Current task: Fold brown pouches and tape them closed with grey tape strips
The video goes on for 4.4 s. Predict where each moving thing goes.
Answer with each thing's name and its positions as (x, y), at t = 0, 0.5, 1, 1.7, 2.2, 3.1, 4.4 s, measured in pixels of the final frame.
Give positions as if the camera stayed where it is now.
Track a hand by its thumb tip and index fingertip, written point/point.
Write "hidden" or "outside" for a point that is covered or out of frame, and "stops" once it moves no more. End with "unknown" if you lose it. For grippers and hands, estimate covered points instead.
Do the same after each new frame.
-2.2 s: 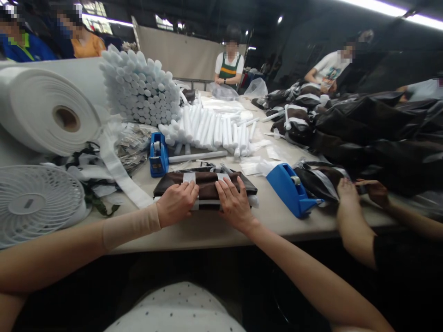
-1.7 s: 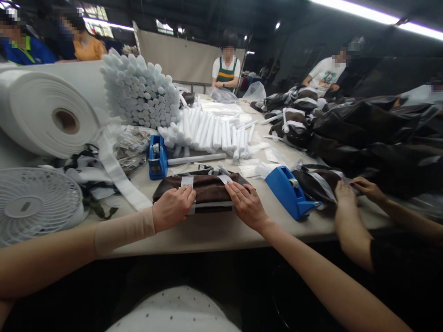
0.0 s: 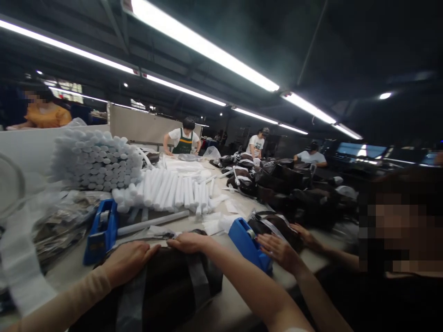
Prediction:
brown pouch with grey strips: (163, 281) (158, 299) (161, 285) (160, 284) (160, 282) (163, 277) (163, 285)
left hand: (152, 250)/(154, 251) (152, 252)/(141, 263) (144, 250)/(139, 256) outside/(137, 290) (176, 277)/(186, 265) (178, 264)/(183, 250) (98, 297)/(100, 278)
right hand: (166, 242)/(175, 250) (172, 244)/(179, 248) (184, 240)/(189, 244) (195, 313)/(187, 266) (205, 254)/(199, 245) (204, 258)/(198, 248) (223, 266)/(223, 254)

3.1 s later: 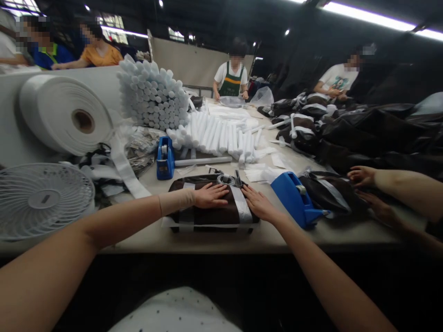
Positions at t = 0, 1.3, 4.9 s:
brown pouch with grey strips: (211, 203) (211, 208) (252, 167)
left hand: (224, 197)/(228, 188) (170, 202)/(169, 192) (218, 169)/(218, 171)
right hand: (246, 199)/(240, 191) (265, 209)/(265, 200) (336, 184)/(323, 179)

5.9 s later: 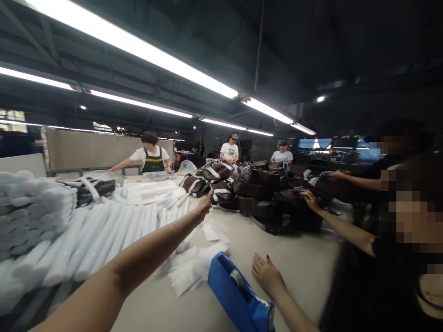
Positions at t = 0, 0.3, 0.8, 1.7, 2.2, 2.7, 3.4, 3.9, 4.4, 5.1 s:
brown pouch with handle: hidden hidden (273, 182) (156, 275) outside outside outside outside outside outside
left hand: (213, 195)/(215, 202) (185, 270)/(188, 266) outside (132, 282)/(136, 283) outside unknown
right hand: (267, 254)/(252, 256) (273, 254)/(253, 259) outside (152, 312)/(169, 290) outside outside outside outside outside outside

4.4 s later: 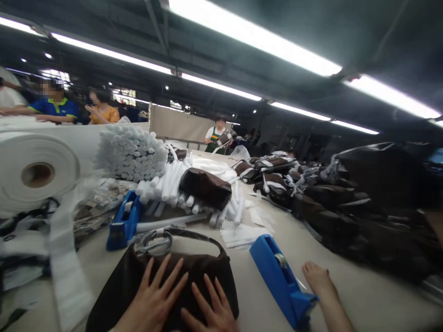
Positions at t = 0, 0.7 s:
brown pouch with handle: (170, 290) (154, 309)
left hand: (183, 322)/(195, 274) outside/(178, 274)
right hand: (193, 318)/(181, 311) (171, 331)/(184, 260)

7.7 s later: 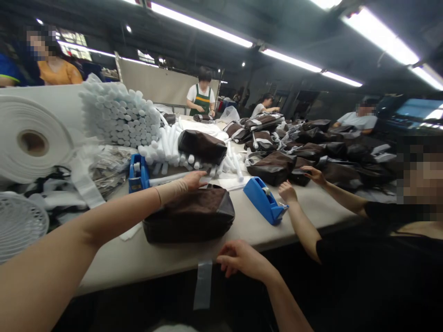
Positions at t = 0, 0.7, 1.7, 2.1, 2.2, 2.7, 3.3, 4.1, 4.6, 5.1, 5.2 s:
grey tape strip: (203, 284) (203, 284) (203, 284) (203, 284) (203, 284) (199, 176) (199, 195) (205, 272) (204, 216) stops
left hand: (212, 183)/(209, 177) (182, 232)/(200, 208) (204, 228)/(208, 205) (204, 227)/(208, 205) (204, 226)/(208, 205) (202, 213)/(206, 206) (202, 215)/(204, 201) (201, 216)/(204, 204) (199, 227)/(205, 206) (199, 226)/(204, 206) (199, 219)/(204, 205)
right hand: (218, 252)/(220, 254) (212, 225)/(198, 205) (209, 193)/(208, 195) (199, 177)/(201, 177) (204, 176)/(206, 177) (205, 174)/(206, 177) (206, 202)/(204, 200) (197, 263)/(192, 258) (200, 209)/(210, 208) (197, 205)/(207, 203) (198, 205)/(207, 204)

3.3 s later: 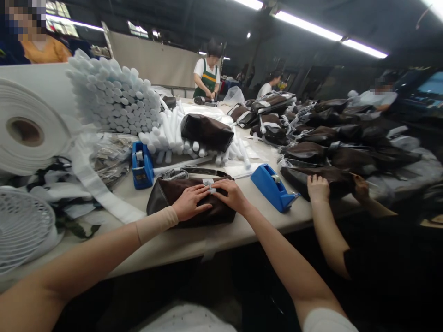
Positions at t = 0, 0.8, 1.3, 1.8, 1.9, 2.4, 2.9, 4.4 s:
grey tape strip: (209, 186) (217, 259) (216, 208) (214, 207) (214, 207) (214, 210) (214, 211) (213, 207)
left hand: (211, 206)/(212, 191) (211, 206)/(212, 194) (208, 217)/(213, 196) (208, 217)/(213, 196) (208, 209)/(213, 195) (208, 197)/(212, 193) (209, 188)/(209, 190) (216, 201)/(214, 204)
right hand: (215, 193)/(213, 190) (209, 253)/(204, 249) (210, 200)/(220, 199) (206, 195)/(216, 193) (207, 196)/(216, 194) (209, 197)/(216, 196) (209, 202)/(217, 199) (220, 184)/(217, 180)

